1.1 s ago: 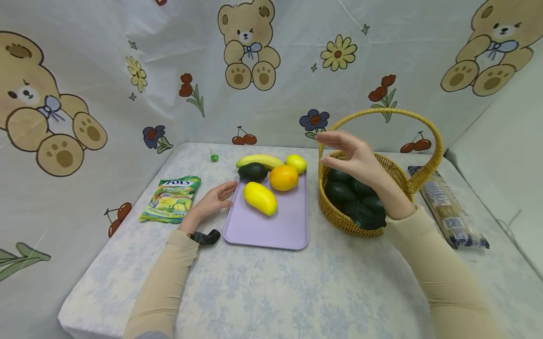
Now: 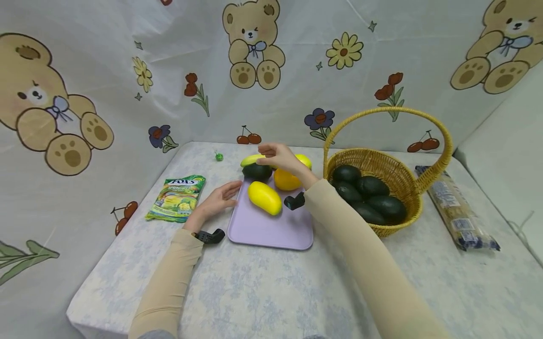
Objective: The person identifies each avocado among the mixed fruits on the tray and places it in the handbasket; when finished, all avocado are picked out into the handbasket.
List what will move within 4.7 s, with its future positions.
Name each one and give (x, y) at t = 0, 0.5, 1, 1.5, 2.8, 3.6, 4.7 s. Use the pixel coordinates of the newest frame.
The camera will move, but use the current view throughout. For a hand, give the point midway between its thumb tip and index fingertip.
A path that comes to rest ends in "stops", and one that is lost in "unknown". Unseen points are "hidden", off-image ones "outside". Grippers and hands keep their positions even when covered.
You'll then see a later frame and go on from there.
dark green avocado: (257, 172) (256, 172) (257, 173) (255, 171) (340, 161) (374, 160) (375, 172)
right hand: (261, 154) (259, 163) (260, 170) (259, 168) (349, 159) (380, 157) (382, 169)

